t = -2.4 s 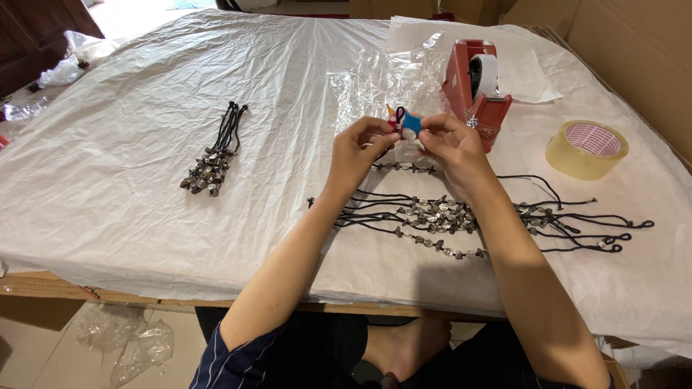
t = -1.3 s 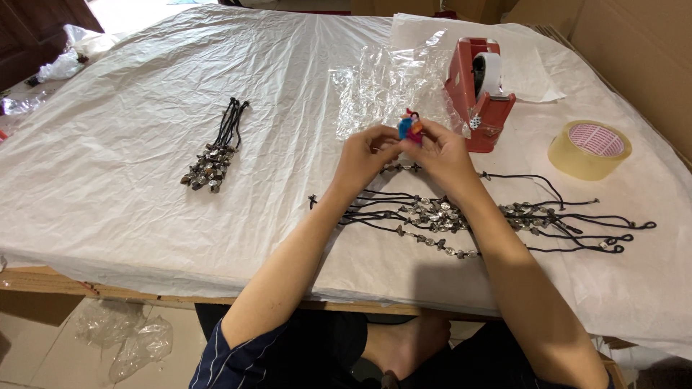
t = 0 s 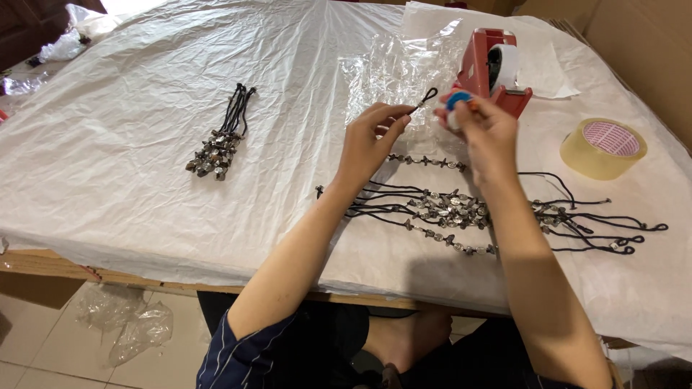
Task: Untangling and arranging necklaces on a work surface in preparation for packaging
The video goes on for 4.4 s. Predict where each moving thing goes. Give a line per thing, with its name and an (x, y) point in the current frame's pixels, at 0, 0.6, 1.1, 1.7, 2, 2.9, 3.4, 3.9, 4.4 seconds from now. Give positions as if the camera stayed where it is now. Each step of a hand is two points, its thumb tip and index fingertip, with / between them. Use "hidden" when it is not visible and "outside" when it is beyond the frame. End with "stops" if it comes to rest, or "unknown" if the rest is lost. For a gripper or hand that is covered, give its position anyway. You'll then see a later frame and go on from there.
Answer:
small multicolored cloth: (458, 106) (428, 115) (406, 144) (410, 149) (406, 151) (435, 125) (435, 126) (436, 126) (422, 126)
black cord necklace with metallic beads: (435, 162) (433, 163) (422, 172) (432, 174) (433, 176) (449, 178) (446, 176) (439, 173) (438, 176)
left hand: (410, 118)/(413, 107) (419, 130)/(421, 118) (403, 103)/(405, 103) (335, 76)/(344, 76) (334, 75)/(342, 76) (318, 76)/(326, 75) (370, 107)/(365, 86) (411, 130)/(412, 121) (415, 131)/(416, 119)
right hand: (459, 105)/(458, 96) (414, 121)/(416, 109) (408, 133)/(402, 141) (394, 150)/(401, 153) (396, 158)/(396, 157) (431, 113)/(424, 135) (429, 119)/(423, 129) (435, 116)/(430, 125) (414, 131)/(418, 122)

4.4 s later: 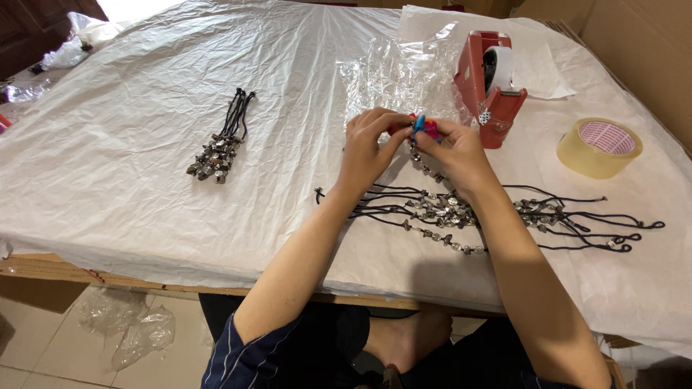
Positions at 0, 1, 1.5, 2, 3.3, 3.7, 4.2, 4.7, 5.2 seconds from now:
small multicolored cloth: (421, 126) (416, 135) (421, 135) (436, 125) (427, 132) (435, 127) (439, 121) (424, 138) (417, 142)
black cord necklace with metallic beads: (437, 176) (422, 174) (426, 176) (427, 170) (427, 168) (435, 162) (430, 162) (429, 164) (425, 168)
left hand: (414, 131)/(415, 119) (404, 120)/(397, 116) (410, 123)/(404, 117) (402, 117)/(398, 112) (389, 109)/(387, 109) (396, 131)/(387, 107) (412, 129)/(411, 123) (410, 129)/(408, 121) (404, 122)/(404, 121)
right hand: (413, 131)/(416, 122) (400, 145)/(408, 115) (404, 130)/(414, 143) (440, 108)/(433, 129) (418, 121)/(415, 131) (425, 122)/(427, 125) (442, 111)/(430, 115) (409, 136)/(410, 124) (406, 144)/(408, 147)

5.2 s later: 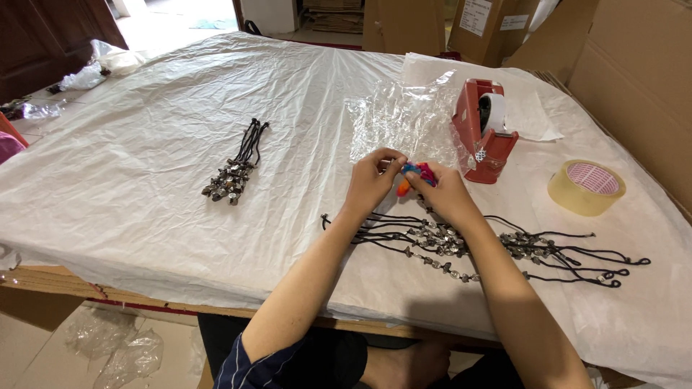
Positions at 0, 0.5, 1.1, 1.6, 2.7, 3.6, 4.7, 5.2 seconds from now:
small multicolored cloth: (415, 176) (421, 168) (427, 171) (419, 180) (425, 177) (444, 165) (435, 178) (439, 173)
black cord necklace with metallic beads: (423, 201) (427, 187) (422, 190) (415, 184) (417, 191) (418, 163) (406, 159) (396, 155)
left hand: (403, 158)/(404, 156) (393, 152)/(395, 152) (396, 155)/(399, 155) (379, 154)/(389, 147) (414, 167)/(410, 158) (412, 166)/(408, 156) (402, 156)/(400, 150) (393, 149)/(391, 145)
right hand: (405, 178)/(407, 180) (422, 160)/(420, 172) (418, 162)/(419, 184) (411, 185)/(412, 174) (411, 177)/(411, 181) (440, 151)/(437, 171) (418, 165)/(417, 184) (426, 166)/(425, 177)

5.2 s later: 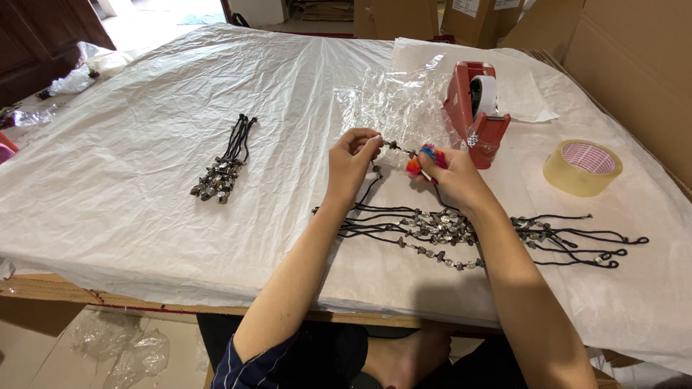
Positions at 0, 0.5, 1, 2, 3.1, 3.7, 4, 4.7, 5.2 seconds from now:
small multicolored cloth: (427, 160) (433, 155) (439, 154) (428, 158) (421, 171) (429, 150) (416, 157) (412, 163) (429, 153)
black cord necklace with metallic beads: (384, 144) (392, 160) (393, 164) (385, 165) (379, 165) (374, 164) (376, 166) (376, 170) (352, 175)
left hand: (380, 138)/(378, 134) (401, 166)/(410, 144) (414, 172)/(414, 158) (410, 165)/(410, 154) (408, 158)/(405, 150) (396, 146)/(392, 140) (403, 150)/(400, 144) (398, 151)/(393, 148) (353, 125)/(352, 129)
right hand: (414, 153)/(413, 165) (418, 152)/(419, 161) (419, 146)/(422, 163) (413, 150)/(414, 170) (404, 162)/(407, 163) (434, 140)/(437, 128) (398, 164)/(403, 145) (402, 166)/(405, 162) (422, 157)/(420, 149)

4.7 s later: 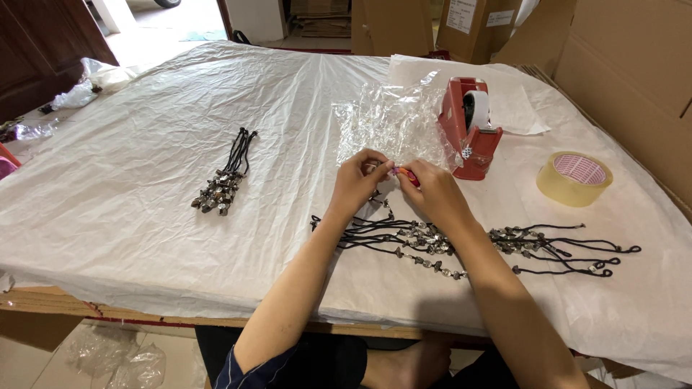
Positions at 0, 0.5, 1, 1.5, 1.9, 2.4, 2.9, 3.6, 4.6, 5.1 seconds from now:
small multicolored cloth: (408, 175) (423, 167) (442, 163) (444, 156) (441, 167) (527, 146) (509, 181) stops
black cord necklace with metallic beads: (373, 183) (350, 188) (368, 186) (382, 187) (384, 188) (381, 186) (388, 184) (388, 187) (474, 199) (476, 198)
left hand: (394, 164)/(389, 161) (350, 139)/(349, 143) (405, 167)/(391, 140) (400, 166)/(406, 164) (405, 174)/(410, 175) (399, 160)/(396, 162) (404, 162)/(399, 164) (413, 199)/(408, 169) (378, 195)/(381, 195) (378, 169)/(379, 164)
right hand: (398, 178)/(401, 174) (417, 169)/(415, 162) (425, 160)/(424, 156) (459, 139)/(438, 142) (424, 152)/(419, 162) (527, 148)/(531, 139) (441, 156)/(437, 163) (475, 128)/(472, 133) (609, 151)/(590, 147) (596, 143)/(578, 135)

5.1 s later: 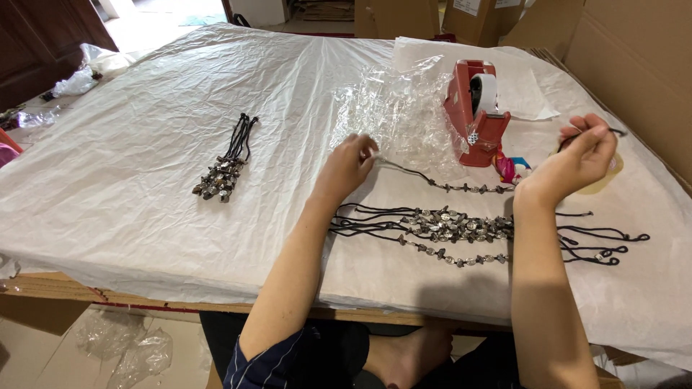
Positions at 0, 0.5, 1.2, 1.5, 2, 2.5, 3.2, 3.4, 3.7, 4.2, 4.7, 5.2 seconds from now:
black cord necklace with metallic beads: (476, 188) (433, 188) (415, 191) (403, 191) (405, 191) (406, 192) (404, 191) (404, 192) stops
left hand: (376, 157)/(377, 153) (362, 118)/(341, 100) (362, 117)/(352, 103) (396, 142)/(395, 132) (401, 147)/(399, 137) (402, 147)/(400, 135) (404, 153)/(401, 140) (405, 153)/(403, 143) (405, 152)/(404, 146) (401, 151)/(403, 147) (397, 148)/(398, 144) (402, 153)/(402, 141)
right hand: (604, 129)/(585, 121) (481, 124)/(472, 115) (454, 126)/(440, 109) (425, 139)/(426, 129) (418, 142)/(427, 132) (427, 138)/(432, 131) (410, 149)/(416, 141) (406, 153)/(413, 145) (404, 157)/(411, 149) (407, 156)/(413, 147) (405, 151)/(404, 148) (404, 150)/(406, 140)

